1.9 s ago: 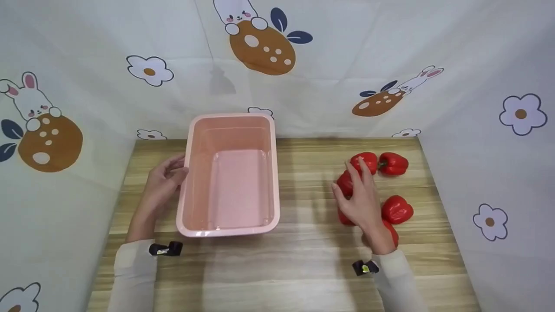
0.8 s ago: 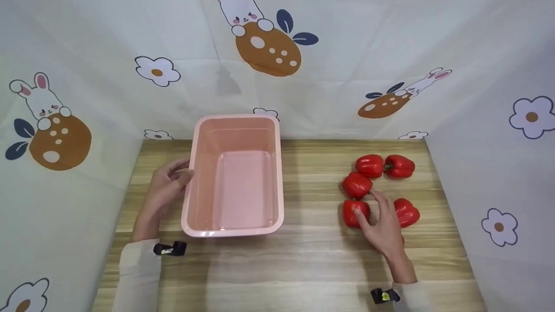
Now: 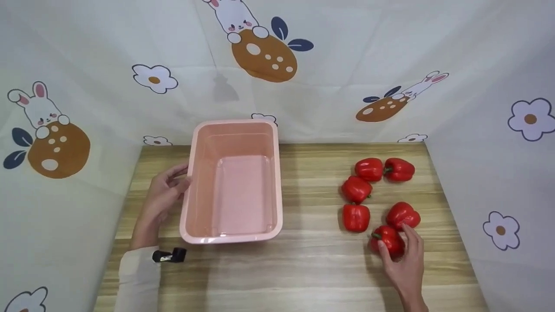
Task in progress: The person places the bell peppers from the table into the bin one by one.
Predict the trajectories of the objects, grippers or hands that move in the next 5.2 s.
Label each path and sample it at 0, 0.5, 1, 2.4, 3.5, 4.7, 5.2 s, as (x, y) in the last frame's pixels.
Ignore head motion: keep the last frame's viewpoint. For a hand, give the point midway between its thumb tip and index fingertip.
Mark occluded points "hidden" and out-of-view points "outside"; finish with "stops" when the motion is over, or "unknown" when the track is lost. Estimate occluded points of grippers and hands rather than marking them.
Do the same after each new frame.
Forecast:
red bell pepper: (388, 242) (388, 242) (388, 242) (385, 241) (390, 232) (355, 199) (333, 190)
right hand: (388, 236) (395, 249) (388, 246) (378, 237) (384, 226) (345, 196) (322, 187)

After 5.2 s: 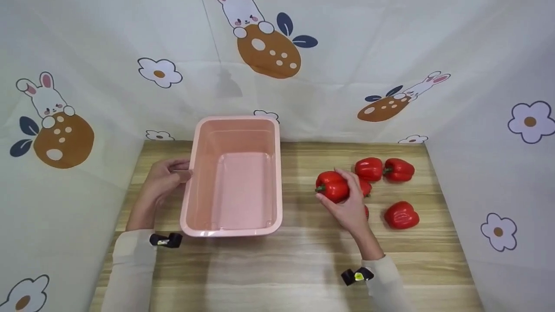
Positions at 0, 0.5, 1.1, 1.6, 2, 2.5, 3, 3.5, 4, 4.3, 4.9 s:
red bell pepper: (333, 186) (316, 176) (291, 168) (274, 160) (261, 154) (245, 152) (238, 157) (237, 158) (238, 214) stops
right hand: (322, 184) (306, 173) (282, 165) (266, 160) (253, 156) (238, 157) (233, 163) (232, 166) (227, 157) (234, 158) (253, 159)

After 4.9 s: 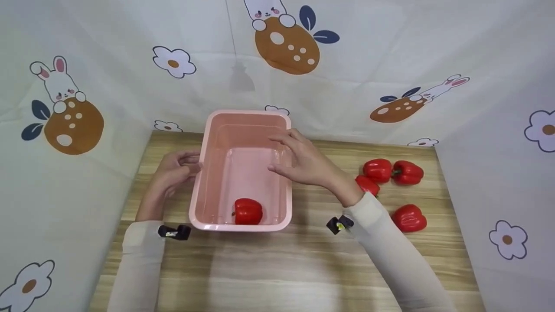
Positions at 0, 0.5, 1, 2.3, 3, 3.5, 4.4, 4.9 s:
right hand: (265, 155) (292, 156) (321, 165) (380, 209) (381, 225) (375, 231) (370, 229) (362, 219)

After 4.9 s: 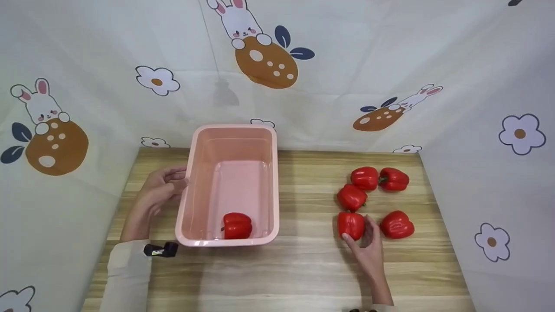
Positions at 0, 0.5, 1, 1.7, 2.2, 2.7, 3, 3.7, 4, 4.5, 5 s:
red bell pepper: (351, 225) (351, 224) (351, 223) (356, 221) (360, 216) (356, 202) (350, 192) (337, 181) (328, 177) (315, 171) (301, 166)
right hand: (351, 227) (347, 224) (345, 220) (350, 217) (354, 212) (347, 198) (341, 188) (329, 177) (319, 174) (304, 168) (289, 163)

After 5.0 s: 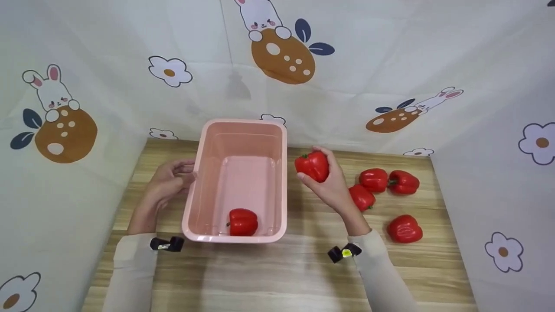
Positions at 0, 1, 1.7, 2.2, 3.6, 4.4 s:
red bell pepper: (313, 166) (286, 158) (266, 152) (249, 155) (238, 191) (238, 191)
right hand: (301, 163) (274, 157) (256, 155) (239, 161) (251, 166) (282, 168)

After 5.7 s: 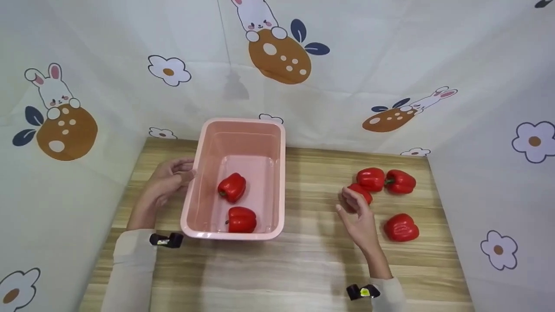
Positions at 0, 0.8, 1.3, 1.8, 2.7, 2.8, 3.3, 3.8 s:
right hand: (337, 201) (359, 222) (369, 229) (364, 231) (357, 213) (357, 211) (355, 202) (350, 194)

